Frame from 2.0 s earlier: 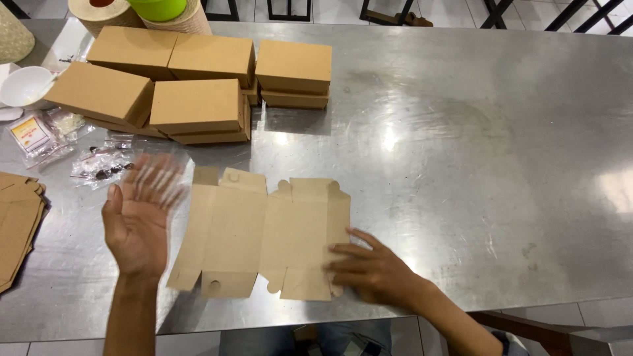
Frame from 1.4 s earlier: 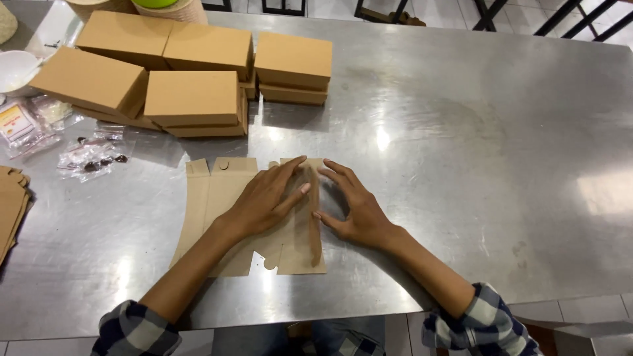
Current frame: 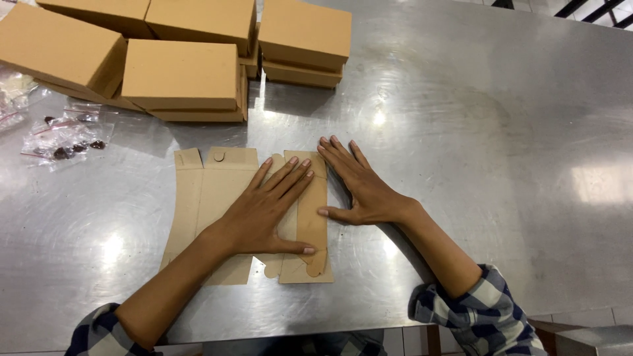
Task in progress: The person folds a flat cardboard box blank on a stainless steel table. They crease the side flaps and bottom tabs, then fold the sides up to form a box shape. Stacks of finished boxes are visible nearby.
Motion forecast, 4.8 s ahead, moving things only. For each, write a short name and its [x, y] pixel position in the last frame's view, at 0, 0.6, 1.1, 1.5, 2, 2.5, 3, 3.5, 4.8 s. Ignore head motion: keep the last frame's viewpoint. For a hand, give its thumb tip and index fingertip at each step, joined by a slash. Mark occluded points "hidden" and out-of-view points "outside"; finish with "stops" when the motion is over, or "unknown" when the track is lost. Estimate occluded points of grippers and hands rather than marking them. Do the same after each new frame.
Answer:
right hand: [317, 218]/[315, 148] [324, 182]/[322, 141] [316, 229]/[318, 146] [315, 245]/[311, 151] [319, 195]/[316, 148] [322, 180]/[318, 149] [314, 243]/[312, 151] [315, 213]/[314, 152] [316, 244]/[312, 153]

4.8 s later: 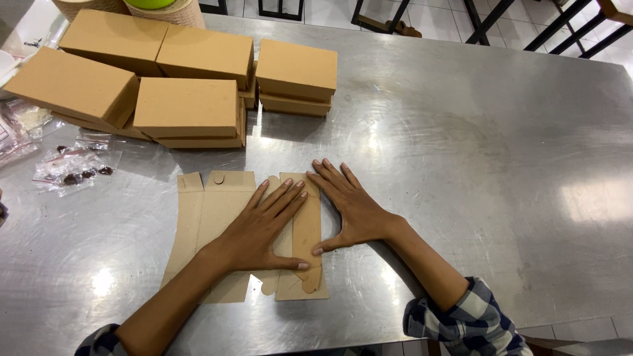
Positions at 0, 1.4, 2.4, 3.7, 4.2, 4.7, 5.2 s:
flat brown cardboard box blank: [254, 235] [254, 237] [252, 236] [253, 231] [254, 236] [258, 234] [252, 254]
left hand: [310, 272]/[308, 196] [309, 272]/[306, 197] [308, 265]/[303, 196] [291, 219]/[293, 184] [297, 219]/[290, 184] [300, 242]/[288, 186] [254, 271]/[246, 234]
right hand: [311, 260]/[305, 174] [311, 206]/[306, 175] [311, 260]/[301, 180] [316, 198]/[315, 172] [296, 233]/[304, 183] [347, 219]/[344, 162] [346, 236]/[345, 243]

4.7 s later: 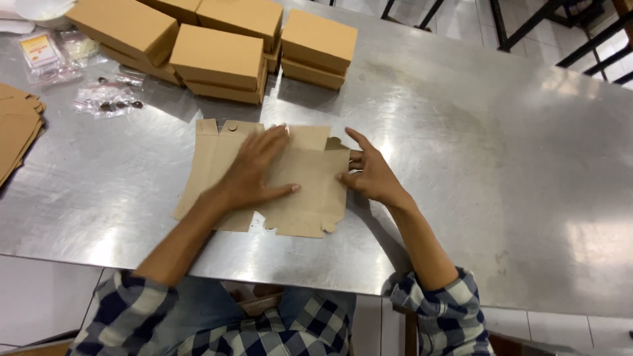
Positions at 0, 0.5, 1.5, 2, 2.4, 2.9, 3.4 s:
left hand: [297, 190]/[294, 139] [254, 203]/[251, 168] [308, 175]/[319, 145] [300, 183]/[311, 142] [300, 180]/[309, 137] stops
right hand: [343, 180]/[348, 129] [339, 185]/[336, 187] [313, 203]/[329, 139] [311, 174]/[330, 127] [311, 173]/[325, 127] [303, 217]/[313, 139] [306, 187]/[316, 138]

